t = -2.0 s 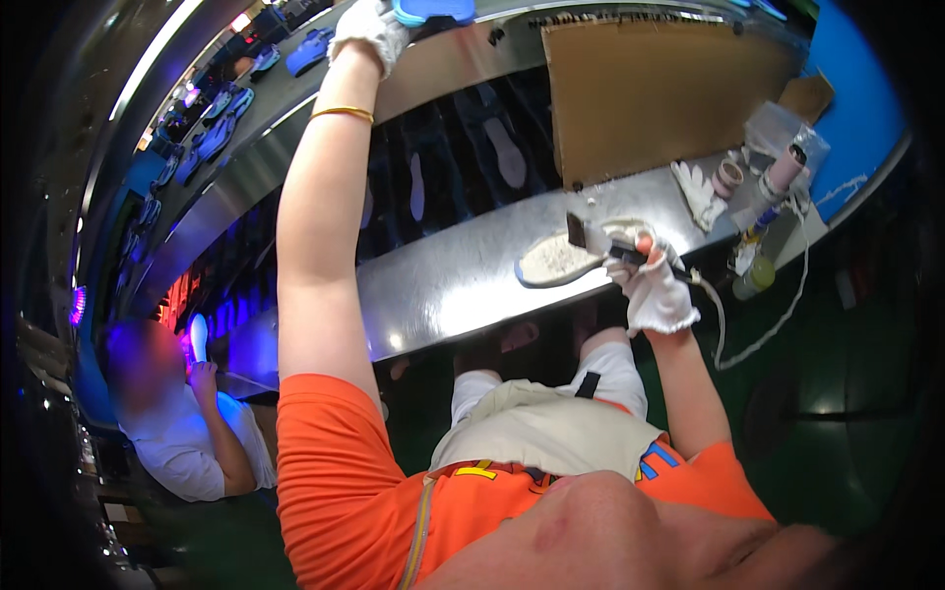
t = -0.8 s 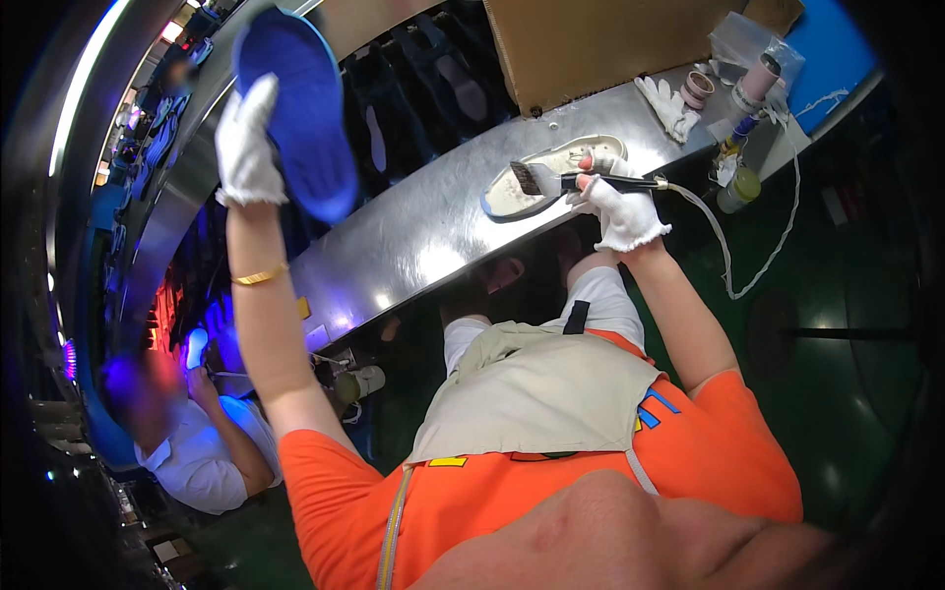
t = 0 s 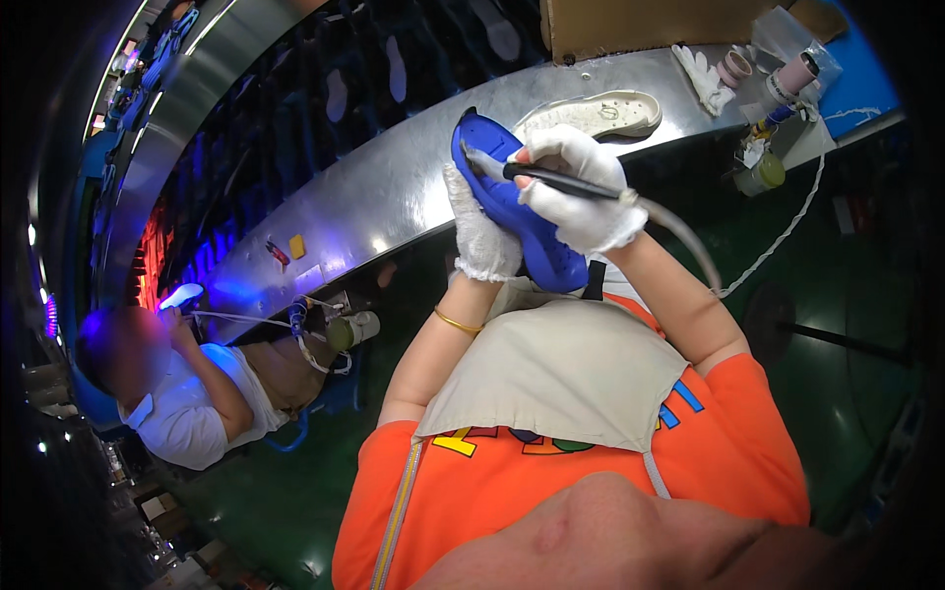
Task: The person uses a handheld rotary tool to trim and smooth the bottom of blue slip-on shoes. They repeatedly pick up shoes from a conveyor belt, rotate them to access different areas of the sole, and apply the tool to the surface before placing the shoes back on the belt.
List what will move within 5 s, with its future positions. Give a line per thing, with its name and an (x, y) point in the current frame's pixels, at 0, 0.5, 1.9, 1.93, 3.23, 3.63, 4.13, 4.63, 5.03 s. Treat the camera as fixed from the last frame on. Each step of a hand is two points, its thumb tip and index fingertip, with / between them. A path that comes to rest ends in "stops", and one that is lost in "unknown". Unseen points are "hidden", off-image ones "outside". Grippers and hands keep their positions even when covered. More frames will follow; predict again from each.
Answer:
black-handled brush tool with hose: (549, 178) (563, 212) (558, 176) (559, 175) (583, 135) (582, 128) (557, 169) (567, 166) (559, 183)
blue shoe sole: (517, 204) (509, 204) (438, 105) (443, 103) (428, 70) (503, 157) (500, 149) (479, 134) (485, 98)
left hand: (444, 170)/(504, 143) (433, 162)/(495, 145) (349, 146)/(461, 73) (354, 142)/(467, 74) (341, 75)/(411, 51) (452, 132)/(504, 120) (428, 130)/(491, 109) (402, 124)/(466, 94) (416, 126)/(477, 96)
right hand: (528, 180)/(529, 157) (552, 220)/(548, 205) (538, 188)/(534, 177) (541, 188)/(535, 178) (566, 154)/(562, 139) (554, 135)/(557, 115) (537, 174)/(532, 150) (542, 175)/(538, 157) (539, 183)/(542, 169)

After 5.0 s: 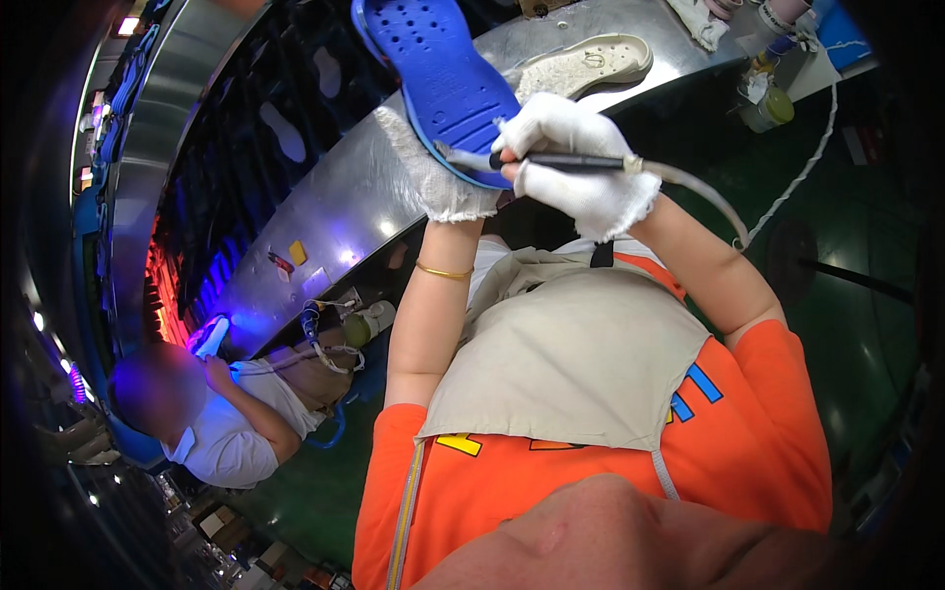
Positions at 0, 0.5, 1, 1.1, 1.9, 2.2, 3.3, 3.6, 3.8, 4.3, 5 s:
black-handled brush tool with hose: (543, 161) (562, 137) (562, 162) (569, 164) (568, 149) (572, 134) (605, 93) (561, 168) (558, 122) (533, 107) (544, 30)
blue shoe sole: (440, 81) (423, 82) (438, 74) (448, 79) (449, 61) (471, 64) (502, 91) (464, 81) (468, 102) (464, 106) (474, 104)
left hand: (376, 123)/(440, 74) (354, 118)/(424, 51) (356, 93)/(430, 45) (359, 94)/(432, 48) (371, 64)/(444, 28) (393, 49)/(466, 33) (449, 55)/(506, 66) (401, 98)/(455, 69) (414, 115)/(465, 83) (419, 124)/(456, 92) (417, 121)/(481, 87)
right hand: (520, 164)/(521, 148) (536, 160)/(532, 146) (537, 180)/(532, 167) (543, 187)/(537, 176) (546, 170)/(539, 154) (552, 162)/(546, 147) (589, 120)/(571, 108) (531, 183)/(526, 176) (527, 146)/(521, 137) (498, 129)/(495, 114) (502, 49)/(501, 31)

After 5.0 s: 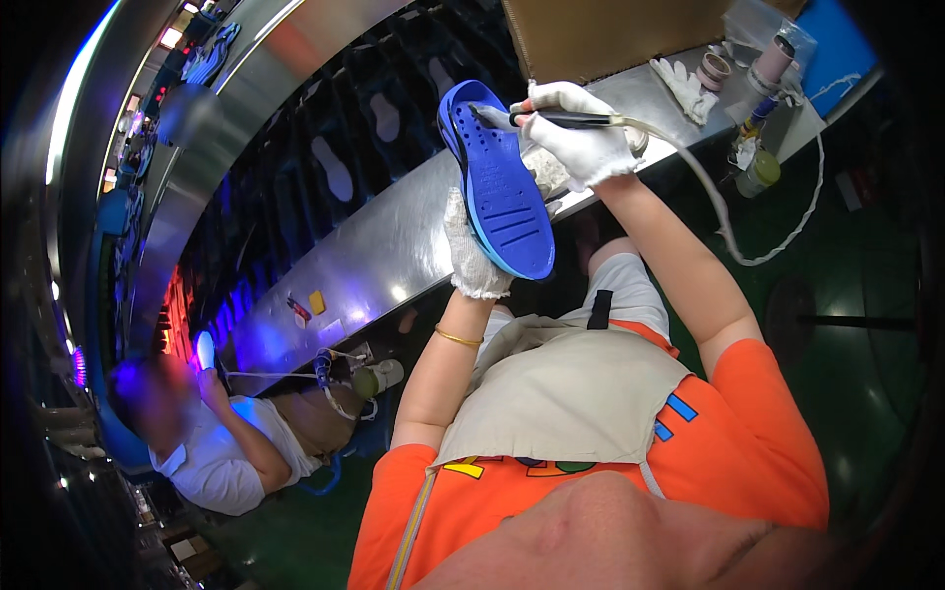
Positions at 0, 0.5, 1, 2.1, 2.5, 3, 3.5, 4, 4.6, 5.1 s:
black-handled brush tool with hose: (555, 118) (559, 145) (622, 132) (591, 178) (555, 186) (527, 230) (542, 255) (566, 269) (536, 237) (541, 234)
blue shoe sole: (496, 180) (476, 147) outside hidden hidden hidden hidden hidden hidden hidden
blue shoe sole: hidden hidden hidden (264, 76) (444, 227) (512, 250) (495, 259) (506, 257) (417, 191) (433, 174)
left hand: (447, 191)/(503, 165) (422, 155)/(474, 136) outside (234, 52)/(227, 37) (375, 207)/(428, 165) (435, 224)/(489, 192) (416, 219)/(477, 199) (452, 247)/(523, 233) (356, 230)/(434, 153) (370, 208)/(460, 149)
right hand: (521, 134)/(521, 119) (550, 163)/(542, 152) (591, 142)/(595, 130) (579, 190)/(576, 168) (529, 199)/(528, 173) (507, 230)/(503, 211) (527, 267)/(521, 254) (550, 277)/(551, 265) (516, 253)/(522, 245) (529, 256)/(524, 242)

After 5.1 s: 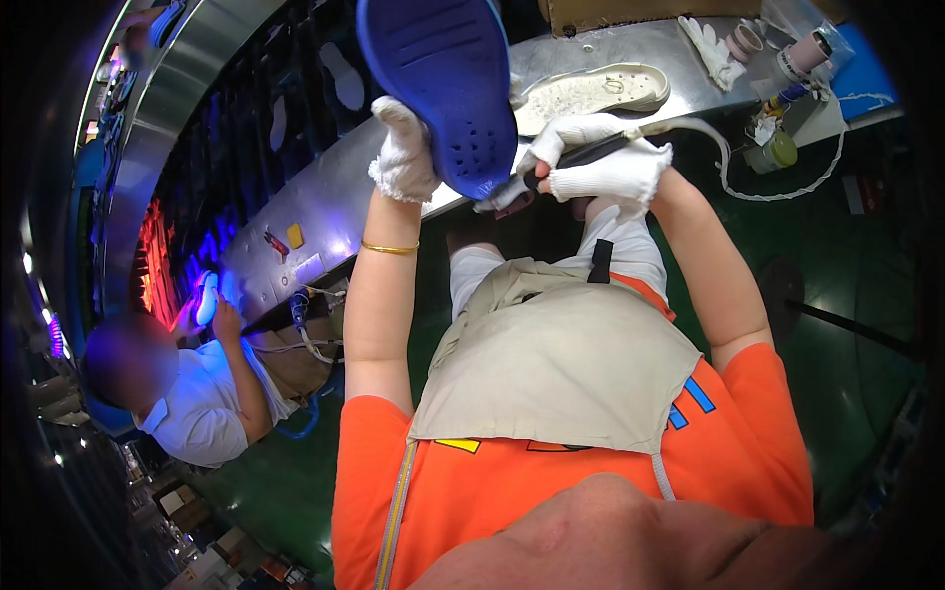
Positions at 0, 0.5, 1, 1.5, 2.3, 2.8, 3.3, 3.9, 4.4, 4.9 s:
black-handled brush tool with hose: (564, 165) (562, 145) (569, 128) (579, 125) (553, 164) (566, 136) (566, 153) (572, 148) (558, 168) (556, 142)
blue shoe sole: (446, 86) (472, 99) (452, 99) (477, 154) (487, 142) (464, 122) (442, 79) (446, 72) (466, 76) (516, 105)
left hand: (370, 119)/(478, 64) (444, 51)/(493, 79) (418, 46)/(468, 65) (407, 121)/(478, 104) (428, 124)/(489, 99) (399, 124)/(454, 86) (380, 120)/(457, 66) (377, 93)/(453, 55) (396, 68)/(466, 54) (482, 63)/(513, 85)
right hand: (548, 188)/(543, 172) (544, 171)/(539, 160) (553, 148)/(551, 137) (554, 130)/(556, 110) (528, 173)/(524, 149) (541, 148)/(535, 129) (539, 167)/(535, 156) (544, 166)/(537, 157) (545, 185)/(540, 168) (546, 174)/(535, 160)

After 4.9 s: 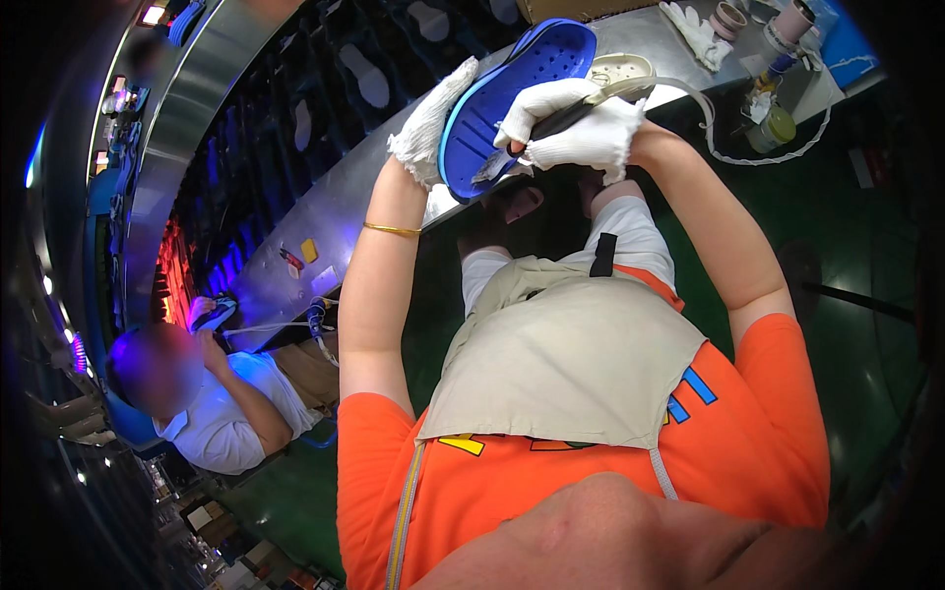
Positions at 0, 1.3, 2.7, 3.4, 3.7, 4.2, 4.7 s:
black-handled brush tool with hose: (543, 130) (507, 167) (604, 69) (563, 97) (576, 107) (516, 111) (531, 142)
blue shoe sole: (509, 103) (450, 114) outside outside hidden hidden hidden
blue shoe sole: hidden hidden (175, 10) (192, 15) (222, 20) (467, 184) (487, 187)
left hand: (468, 65)/(501, 83) (407, 142)/(442, 111) unknown
right hand: (537, 161)/(525, 149) (484, 180)/(477, 168) (579, 81)/(580, 63) (542, 114)/(542, 90) (559, 120)/(557, 103) (491, 129)/(487, 95) (508, 159)/(502, 136)

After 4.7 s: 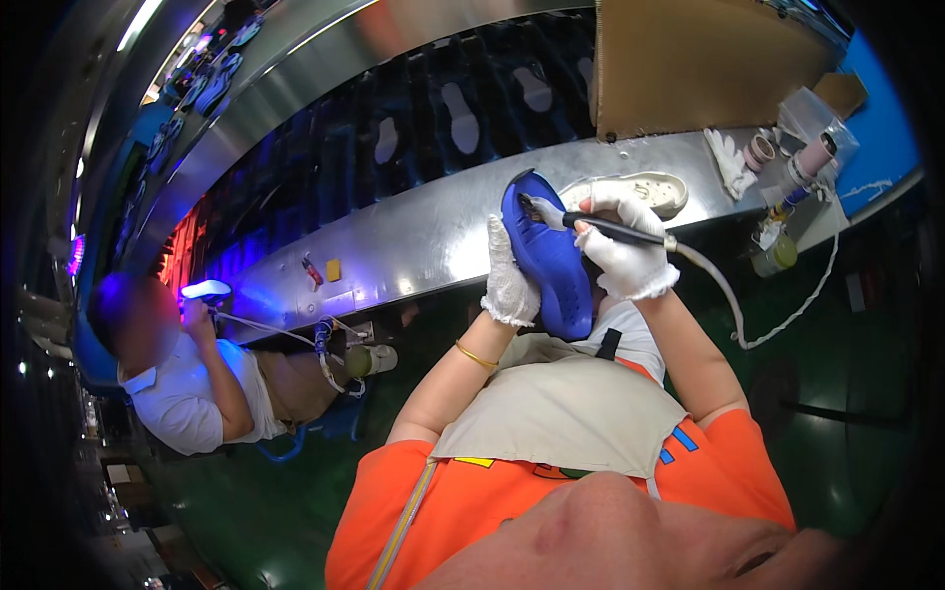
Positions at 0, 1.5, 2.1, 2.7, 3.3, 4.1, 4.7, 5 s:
black-handled brush tool with hose: (602, 226) (584, 252) (589, 255) (581, 240) (615, 220) (606, 237) (579, 272) (577, 275)
blue shoe sole: (546, 254) (479, 184) (503, 175) (525, 188) (481, 149) (547, 248) (516, 221) (507, 214)
left hand: (487, 215)/(541, 200) (417, 207)/(513, 154) (436, 195)/(540, 162) (514, 143)/(542, 173) (427, 143)/(485, 138) (492, 211)/(544, 200) (455, 196)/(524, 178) (445, 191)/(514, 175)
right hand: (582, 234)/(582, 215) (564, 259)/(567, 251) (569, 273)/(566, 260) (568, 256)/(567, 252) (598, 238)/(597, 227) (581, 244)/(579, 224) (563, 283)/(559, 270) (558, 283)/(554, 271)

